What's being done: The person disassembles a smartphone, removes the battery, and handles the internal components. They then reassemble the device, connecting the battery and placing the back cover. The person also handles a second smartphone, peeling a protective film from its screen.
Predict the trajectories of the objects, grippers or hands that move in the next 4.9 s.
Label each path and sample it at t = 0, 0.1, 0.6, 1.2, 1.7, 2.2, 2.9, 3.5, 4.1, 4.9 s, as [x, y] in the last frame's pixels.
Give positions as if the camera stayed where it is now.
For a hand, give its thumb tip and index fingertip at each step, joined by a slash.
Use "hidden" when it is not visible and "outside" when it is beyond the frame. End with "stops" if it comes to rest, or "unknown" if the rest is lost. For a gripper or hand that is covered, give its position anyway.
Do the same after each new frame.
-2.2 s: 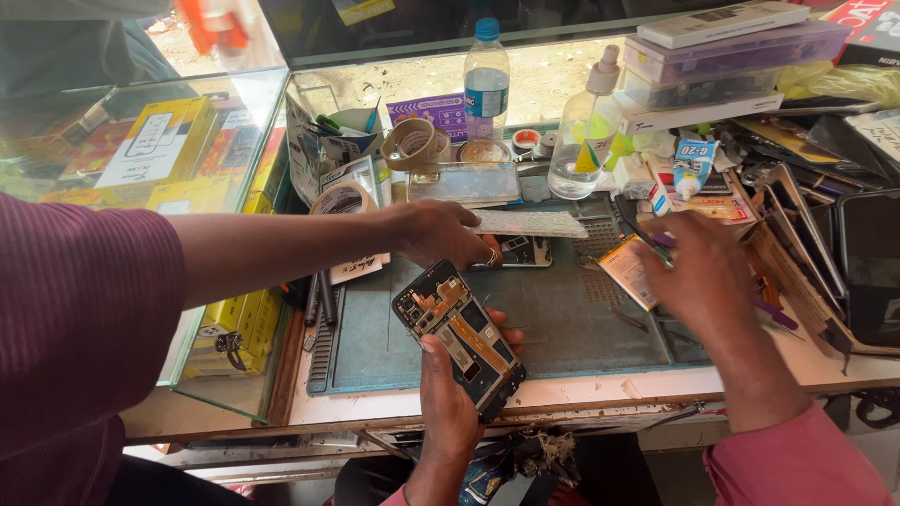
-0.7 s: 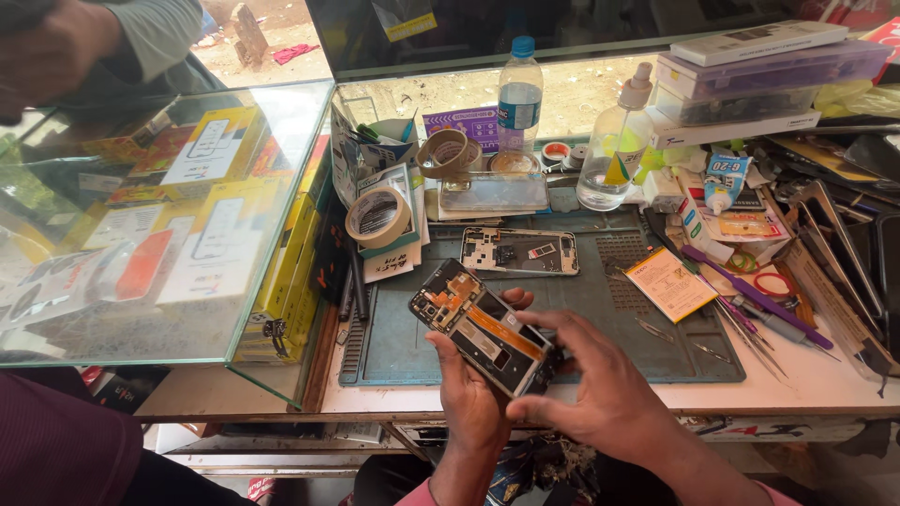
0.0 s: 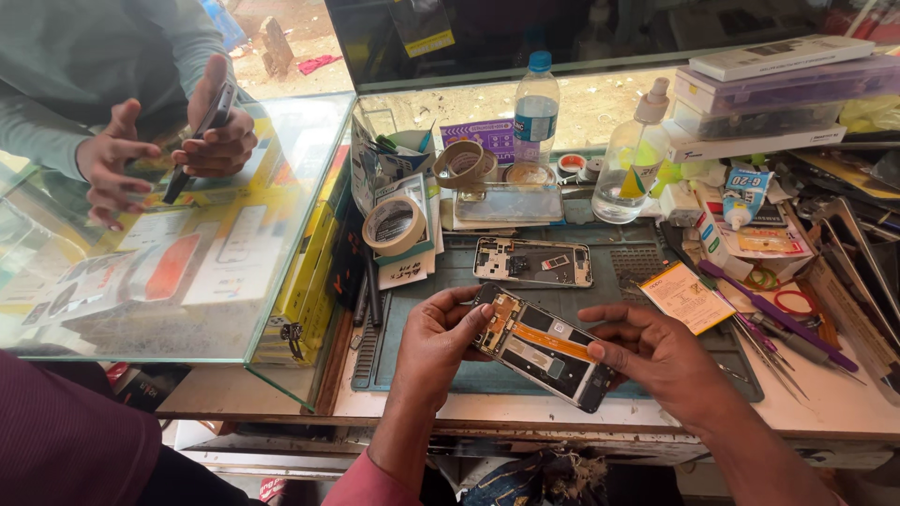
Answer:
phone chassis with orange flex cable: [543, 347] [540, 346] [540, 327] [531, 344] [530, 345] [530, 346] [540, 346] [556, 333] stops
left hand: [488, 307]/[487, 289] [487, 307]/[484, 288] [489, 316]/[482, 303] [462, 354]/[472, 331] [457, 366]/[471, 339] [426, 332]/[406, 273] [175, 315]/[106, 262] [168, 326]/[118, 266] [264, 307]/[253, 248] [219, 303]/[177, 231]
right hand: [593, 350]/[582, 320] [592, 350]/[580, 320] [599, 340]/[589, 311] [582, 391]/[573, 370] [601, 390]/[575, 371] [595, 393]/[578, 369] [594, 393]/[580, 375] [598, 388]/[601, 373] stops

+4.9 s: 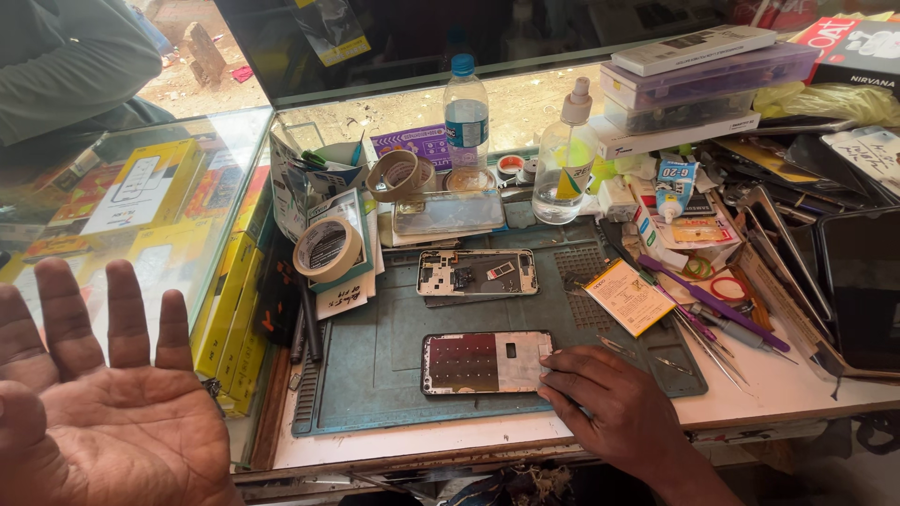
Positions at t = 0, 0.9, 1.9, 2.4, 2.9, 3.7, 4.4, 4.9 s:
replacement phone screen: hidden hidden [124, 393] [359, 355] [535, 418] [501, 334] [552, 365] [560, 365]
bubble wrap pouch: hidden hidden [122, 393] [359, 352] [535, 418] [498, 331] [363, 241] [340, 207]
left hand: [29, 404]/[3, 297] [80, 373]/[23, 283] [120, 377]/[137, 296] [414, 364]/[417, 314] [550, 458]/[545, 416] [491, 319]/[490, 263] [301, 236]/[323, 200] [306, 218]/[315, 211]
right hand: [545, 399]/[547, 384] [559, 379]/[557, 365] [558, 380]/[557, 366] [570, 371]/[568, 355] [560, 414]/[540, 384] [577, 393]/[550, 377] [620, 401]/[597, 381] [628, 401]/[609, 380]

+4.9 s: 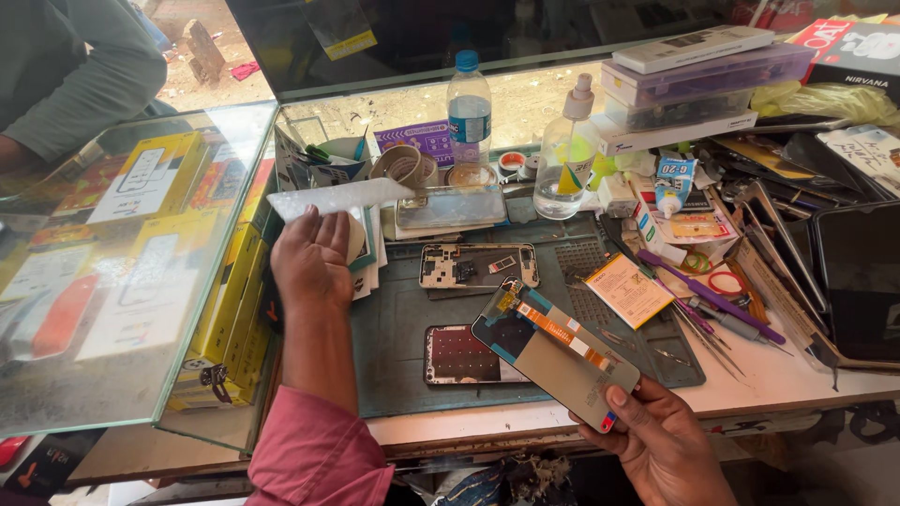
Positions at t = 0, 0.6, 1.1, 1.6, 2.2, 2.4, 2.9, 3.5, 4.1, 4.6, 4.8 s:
phone chassis with orange flex cable: [478, 356] [478, 356] [478, 356] [478, 356] [476, 352] [466, 351] [438, 359] [421, 377] [389, 356] [401, 345] [415, 341]
replacement phone screen: [555, 356] [563, 371] [600, 362] [672, 343] [663, 322] [644, 325] [616, 327] [554, 320] [489, 323] [481, 324] [480, 323]
bubble wrap pouch: [339, 198] [348, 219] stops
left hand: [305, 208]/[314, 202] [475, 319]/[481, 291] [503, 327]/[524, 327] [503, 353]/[496, 321] [457, 402]/[432, 319] [459, 387]/[434, 305] [473, 390]/[444, 307] [494, 384]/[465, 290] [489, 386]/[467, 275] [491, 373]/[466, 276] [492, 371]/[470, 278]
right hand: [622, 390]/[603, 371] [638, 386]/[614, 369] [627, 428]/[642, 316] [658, 393]/[690, 277] [648, 373]/[678, 258] [638, 377]/[655, 271] [615, 385]/[625, 280] [564, 381]/[548, 270] [513, 377]/[479, 283] [502, 380]/[473, 283] [501, 379]/[479, 290]

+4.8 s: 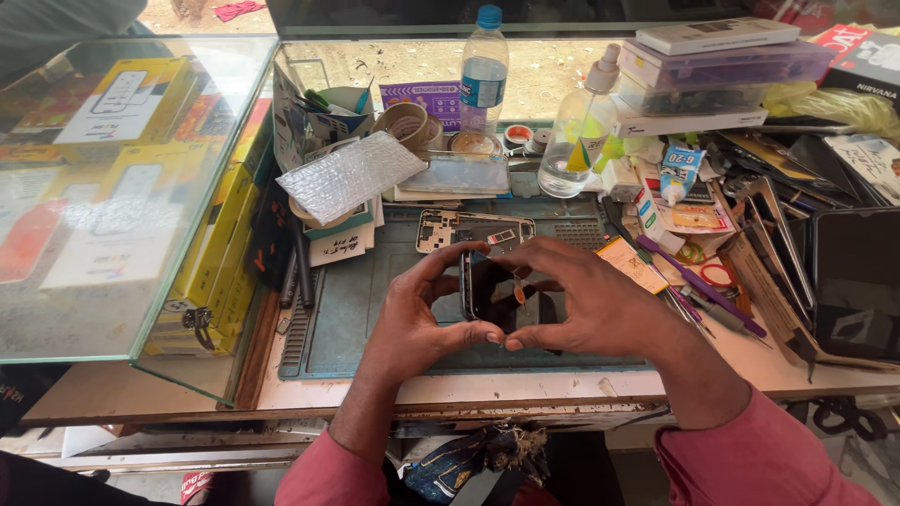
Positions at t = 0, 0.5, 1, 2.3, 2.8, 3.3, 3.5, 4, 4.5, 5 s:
phone chassis with orange flex cable: [471, 288] [476, 290] [476, 293] [496, 297] [509, 312] [498, 318] [495, 305] [499, 307] [512, 295] [499, 289]
replacement phone screen: [492, 292] [496, 295] [497, 296] [496, 290] [510, 304] [498, 315] [495, 309] [499, 311] [508, 304] [499, 292]
left hand: [502, 341]/[484, 246] [506, 341]/[485, 245] [507, 335]/[483, 247] [414, 307]/[428, 221] [413, 304]/[439, 257] [401, 297]/[425, 294] [410, 268]/[422, 294] [407, 256]/[434, 285] [467, 288]/[454, 215] [438, 256]/[449, 245]
right hand: [508, 351]/[493, 259] [511, 353]/[496, 256] [512, 354]/[499, 259] [579, 324]/[569, 309] [588, 333]/[583, 313] [565, 351]/[567, 331] [564, 330]/[561, 313] [574, 320]/[556, 297] [586, 309]/[562, 293] [580, 326]/[553, 302]

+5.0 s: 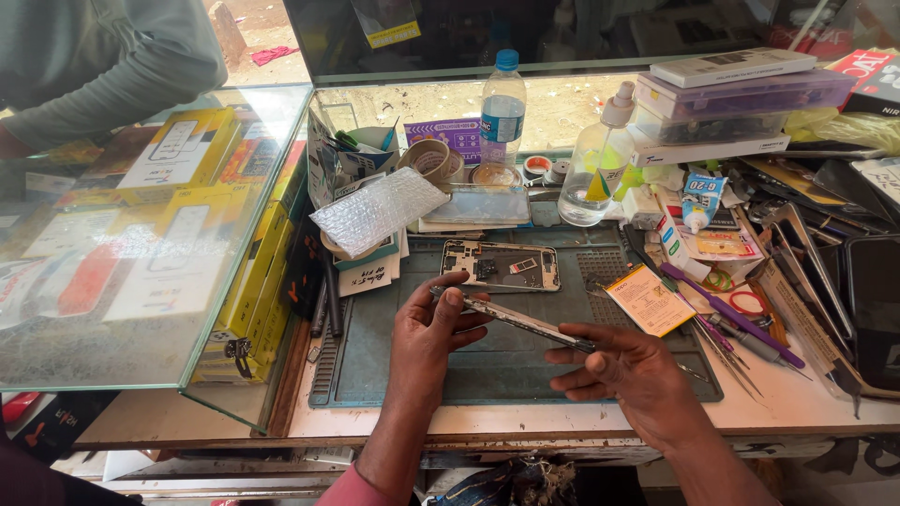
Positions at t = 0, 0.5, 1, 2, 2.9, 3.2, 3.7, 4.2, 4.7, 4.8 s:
phone chassis with orange flex cable: [515, 319] [514, 323] [510, 336] [493, 348] [492, 349] [490, 348] [485, 342] [487, 339] [492, 349] [499, 351]
replacement phone screen: [515, 322] [514, 326] [508, 340] hidden hidden hidden hidden hidden hidden hidden
left hand: [454, 289]/[465, 277] [456, 290]/[465, 281] [439, 297]/[465, 267] [426, 324]/[460, 274] [429, 327]/[464, 275] [432, 326]/[464, 275] [429, 320]/[464, 274] [430, 319]/[466, 274] [416, 312]/[456, 268] [414, 306]/[466, 265]
right hand: [596, 354]/[569, 330] [570, 364]/[574, 330] [563, 408]/[560, 375] [500, 370]/[496, 340] [498, 379]/[484, 349] [496, 375]/[484, 347] [496, 375]/[481, 341] [498, 370]/[483, 339] [545, 343]/[535, 311] [552, 345]/[546, 310]

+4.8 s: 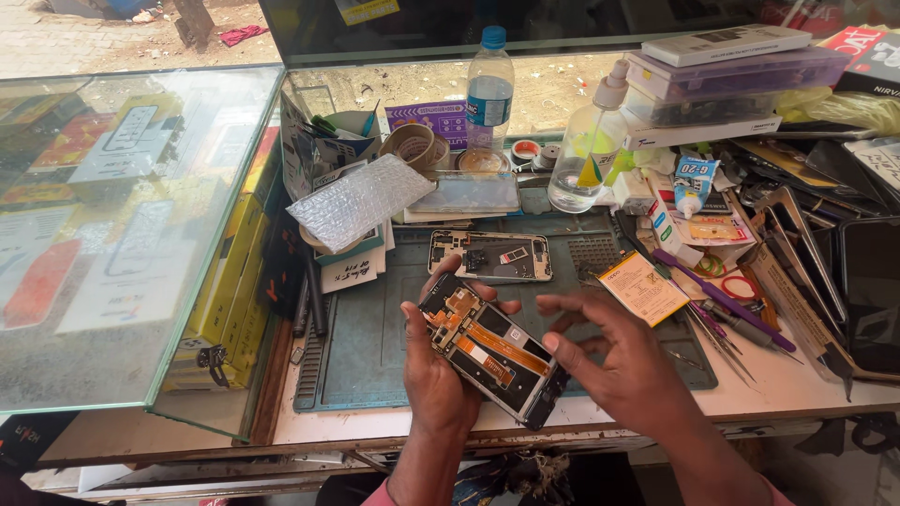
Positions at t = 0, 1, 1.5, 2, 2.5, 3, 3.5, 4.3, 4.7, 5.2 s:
phone chassis with orange flex cable: [492, 350] [526, 337] [520, 340] [521, 342] [526, 340] [518, 339] [515, 341] [517, 352] [528, 357] [533, 349]
left hand: [399, 305]/[454, 257] [521, 354]/[516, 313] [502, 333]/[514, 323] [500, 326]/[514, 312] [530, 357]/[514, 310] [506, 330]/[514, 312] [500, 324]/[512, 316] [492, 330]/[503, 322] [490, 328]/[500, 322] [488, 320]/[497, 311]
right hand: [547, 342]/[539, 303] [557, 375]/[542, 355] [551, 383]/[536, 363] [550, 387]/[534, 366] [556, 379]/[540, 362] [549, 382]/[534, 364] [548, 382]/[531, 363] [553, 383]/[535, 380] [568, 376]/[541, 363] [555, 363]/[540, 319]

